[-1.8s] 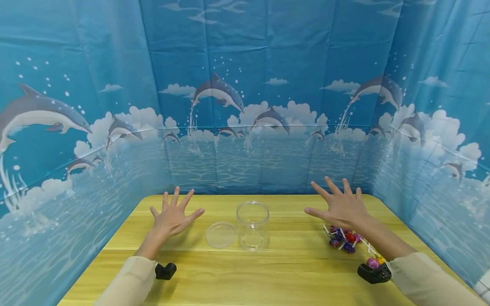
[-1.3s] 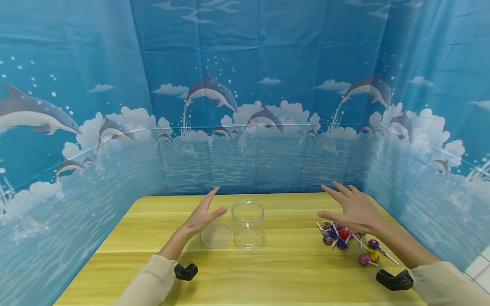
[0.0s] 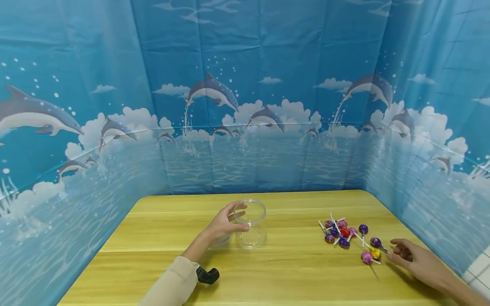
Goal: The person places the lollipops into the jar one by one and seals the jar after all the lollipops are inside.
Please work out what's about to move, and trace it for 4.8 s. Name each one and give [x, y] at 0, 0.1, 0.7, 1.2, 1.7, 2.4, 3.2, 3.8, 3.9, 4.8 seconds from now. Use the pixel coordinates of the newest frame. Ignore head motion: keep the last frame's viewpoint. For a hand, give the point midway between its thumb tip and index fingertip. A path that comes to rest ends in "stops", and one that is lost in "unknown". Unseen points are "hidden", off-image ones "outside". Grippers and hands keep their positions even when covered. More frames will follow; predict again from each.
purple lollipop: [376, 242] [376, 242] [375, 244] [368, 223] [331, 200] [290, 187] [270, 191] [242, 210] [240, 213] hidden
right hand: [395, 247] [393, 252] [395, 249] [390, 225] [349, 202] [309, 189] [288, 190] [258, 205] [254, 207] [244, 218]

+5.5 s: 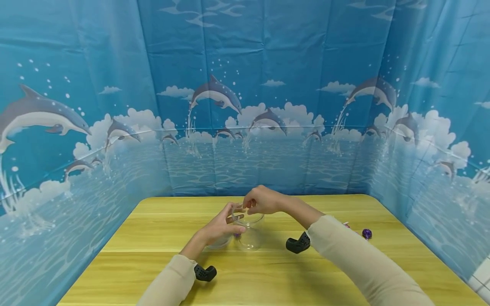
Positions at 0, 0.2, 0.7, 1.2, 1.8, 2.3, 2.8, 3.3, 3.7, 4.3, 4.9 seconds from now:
yellow lollipop: [379, 258] [379, 258] [379, 258] [379, 258] [379, 258] [379, 258] [379, 258] [379, 258] [379, 258] [373, 251] [364, 237]
right hand: [253, 212] [257, 210] [270, 208] [287, 206] [304, 206] [319, 212] [336, 220] [354, 227] [366, 237] [365, 237] [365, 222]

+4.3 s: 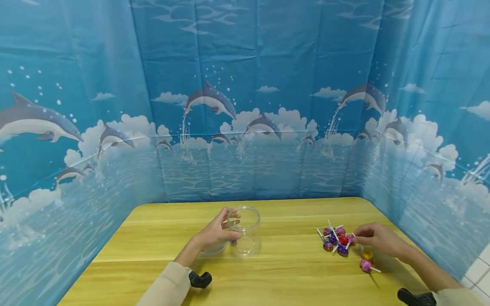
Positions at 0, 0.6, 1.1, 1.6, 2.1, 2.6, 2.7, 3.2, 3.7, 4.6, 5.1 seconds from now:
yellow lollipop: [367, 253] [358, 239] [338, 222] [314, 213] [298, 210] [276, 205] [273, 204] [252, 208] [239, 216] [244, 233] [244, 233]
right hand: [360, 239] [359, 225] [343, 208] [319, 200] [303, 199] [284, 194] [280, 192] [260, 197] [245, 206] [242, 210] [251, 206]

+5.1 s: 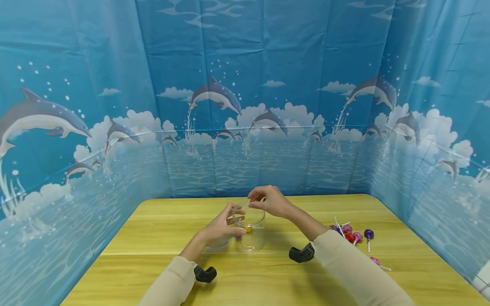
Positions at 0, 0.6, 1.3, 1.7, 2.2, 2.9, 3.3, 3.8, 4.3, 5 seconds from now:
pink lollipop: [374, 261] [374, 261] [374, 261] [374, 261] [374, 261] [374, 261] [378, 265] [384, 267] [376, 263] [357, 236]
right hand: [255, 203] [274, 204] [305, 208] [323, 213] [347, 225] [375, 253] [384, 258] [395, 271] [390, 263] [367, 234]

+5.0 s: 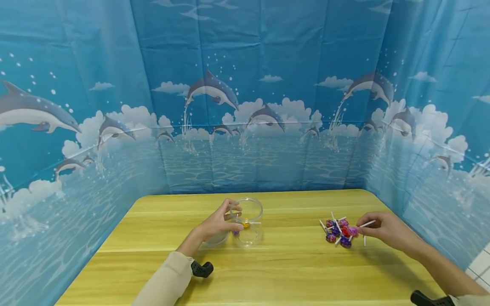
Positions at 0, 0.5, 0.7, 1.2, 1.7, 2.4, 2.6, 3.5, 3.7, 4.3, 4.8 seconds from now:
pink lollipop: [354, 231] [316, 207] [298, 203] [269, 192] [239, 199] [235, 209] [235, 215] [244, 230] stops
right hand: [364, 229] [328, 207] [311, 202] [280, 191] [250, 198] [244, 207] [241, 213] [245, 209] [253, 204] [278, 203] [302, 203]

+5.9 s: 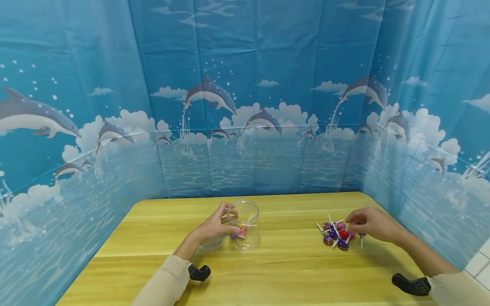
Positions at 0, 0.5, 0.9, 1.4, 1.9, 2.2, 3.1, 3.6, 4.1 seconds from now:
purple lollipop: [361, 234] [361, 231] [355, 228] [353, 228] [347, 216] [337, 207] [294, 193] [255, 197] [238, 216]
right hand: [354, 226] [369, 242] [372, 241] [372, 235] [368, 222] [357, 212] [314, 196] [275, 198] [254, 210]

